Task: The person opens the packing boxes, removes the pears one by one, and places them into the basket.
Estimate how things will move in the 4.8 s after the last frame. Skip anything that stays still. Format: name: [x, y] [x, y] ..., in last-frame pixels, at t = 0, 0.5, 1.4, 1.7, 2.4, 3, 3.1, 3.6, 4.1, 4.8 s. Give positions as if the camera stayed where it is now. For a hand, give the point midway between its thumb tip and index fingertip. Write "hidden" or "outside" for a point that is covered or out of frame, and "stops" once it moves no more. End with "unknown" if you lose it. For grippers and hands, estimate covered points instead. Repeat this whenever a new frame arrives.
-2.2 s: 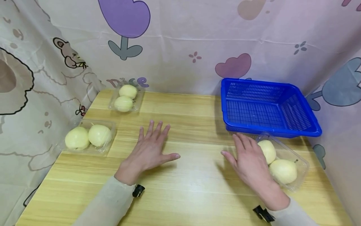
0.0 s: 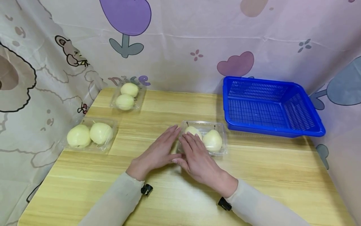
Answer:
clear plastic clamshell box: [203, 138] [203, 138] [188, 133] [184, 131] [183, 130] stops
pale yellow pear: [212, 141] [211, 138] [196, 135] [192, 133] [191, 133] [188, 134] stops
pale yellow pear: [192, 136] [192, 137] [179, 132] [175, 130] [174, 130] [172, 129] stops
left hand: [178, 143] [186, 146] [173, 140] [171, 135] [168, 133] [158, 134] [159, 136] [165, 141] [179, 147] [182, 145]
right hand: [173, 149] [200, 137] [190, 135] [186, 132] [184, 133] [182, 139] [182, 141] [182, 142] [184, 142] [186, 142]

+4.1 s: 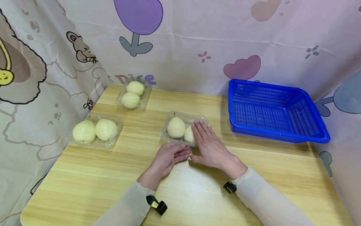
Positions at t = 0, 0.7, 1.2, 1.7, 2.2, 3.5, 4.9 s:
left hand: [182, 147] [186, 145] [186, 145] [185, 145] [185, 145] [186, 146] [191, 148]
right hand: [188, 142] [190, 142] [196, 129] [206, 124] [207, 126] [202, 135] [203, 135]

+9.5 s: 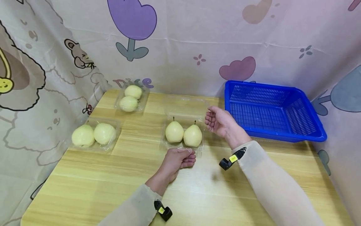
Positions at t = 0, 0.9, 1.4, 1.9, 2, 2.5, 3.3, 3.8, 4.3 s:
left hand: [191, 154] [191, 154] [191, 153] [191, 153] [191, 154] [179, 150] [165, 133] stops
right hand: [205, 111] [205, 109] [206, 109] [205, 110] [205, 110] [200, 116] [193, 133] [194, 128] [191, 130]

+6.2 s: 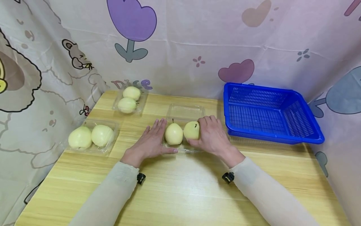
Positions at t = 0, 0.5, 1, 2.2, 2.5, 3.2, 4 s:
pale yellow pear: [192, 131] [214, 112] [244, 108] [239, 120] stops
right hand: [191, 133] [213, 115] [242, 109] [237, 121] [238, 121] [235, 101] [185, 117]

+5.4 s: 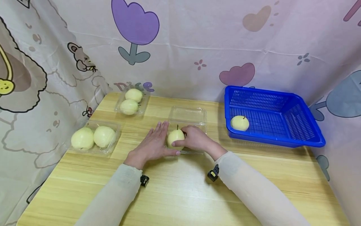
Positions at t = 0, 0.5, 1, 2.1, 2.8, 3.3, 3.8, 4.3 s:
pale yellow pear: [176, 139] [178, 139] [181, 137] [183, 136] [187, 129] [210, 109] [232, 101] [242, 99]
right hand: [172, 142] [174, 138] [178, 137] [181, 139] [186, 131] [209, 112] [231, 101] [241, 98]

